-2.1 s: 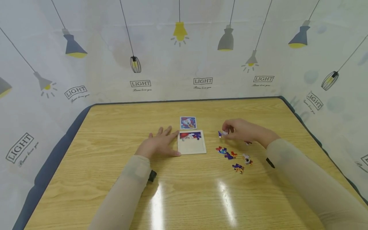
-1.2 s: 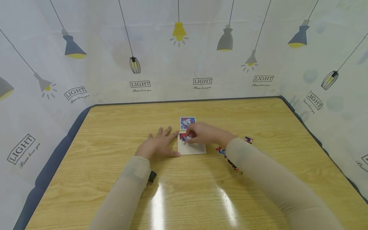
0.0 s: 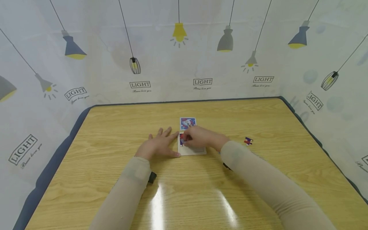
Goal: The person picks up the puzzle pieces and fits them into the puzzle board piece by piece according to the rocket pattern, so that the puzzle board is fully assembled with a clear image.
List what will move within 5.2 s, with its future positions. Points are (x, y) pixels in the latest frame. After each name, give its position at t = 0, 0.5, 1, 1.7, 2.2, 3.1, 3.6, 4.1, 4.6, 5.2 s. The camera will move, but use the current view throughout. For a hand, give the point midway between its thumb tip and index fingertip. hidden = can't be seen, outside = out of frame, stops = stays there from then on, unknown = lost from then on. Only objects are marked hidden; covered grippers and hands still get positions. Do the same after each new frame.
white puzzle piece with black spot: (248, 160) (248, 160) (248, 160) (248, 160) (248, 160) (248, 160) (248, 161) (249, 161) (244, 149) (220, 136)
right hand: (185, 142) (191, 131) (218, 119) (239, 139) (243, 157) (244, 160) (243, 160) (244, 160) (240, 151) (216, 137)

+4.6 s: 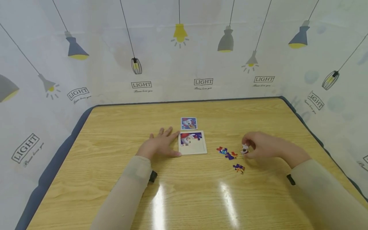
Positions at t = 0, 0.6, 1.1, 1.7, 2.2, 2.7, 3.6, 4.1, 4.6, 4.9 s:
white puzzle piece with black spot: (245, 149) (220, 135) (203, 134) (193, 139) stops
right hand: (241, 150) (217, 137) (201, 136) (192, 140) (190, 141) (190, 141) (197, 131) (215, 124) (232, 131) (240, 133)

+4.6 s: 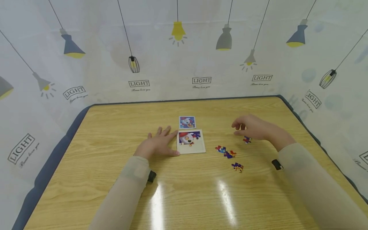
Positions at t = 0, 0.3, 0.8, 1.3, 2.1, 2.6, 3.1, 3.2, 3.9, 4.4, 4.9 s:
right hand: (230, 130) (238, 132) (243, 135) (244, 135) (243, 137) (245, 139) stops

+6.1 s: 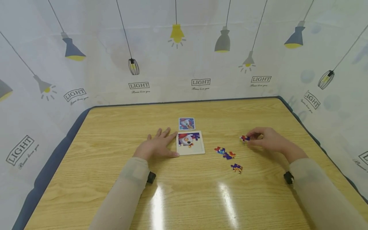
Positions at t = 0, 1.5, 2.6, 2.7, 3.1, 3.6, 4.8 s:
purple and red puzzle piece: (245, 138) (196, 139) stops
right hand: (243, 139) (198, 140) (196, 141) (196, 141) (195, 141) (196, 137) (219, 143)

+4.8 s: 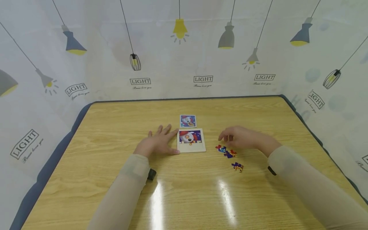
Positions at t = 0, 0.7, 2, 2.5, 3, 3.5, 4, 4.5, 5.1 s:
blue and red puzzle piece: (221, 148) (218, 146) (213, 138) (185, 141) (184, 146) stops
right hand: (221, 141) (218, 146) (214, 139) (188, 141) (187, 146) (185, 146) stops

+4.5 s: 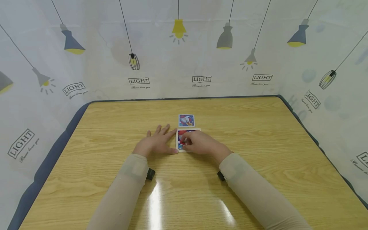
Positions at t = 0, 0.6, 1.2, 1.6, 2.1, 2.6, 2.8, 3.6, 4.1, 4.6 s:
purple and orange puzzle piece: (227, 153) (227, 153) (227, 153) (227, 153) (227, 153) (228, 153) (228, 154) (228, 154) (206, 138) (190, 140)
right hand: (183, 144) (183, 144) (190, 132) (212, 129) (226, 147) (228, 152) (227, 152) (227, 153) (206, 139) (190, 141)

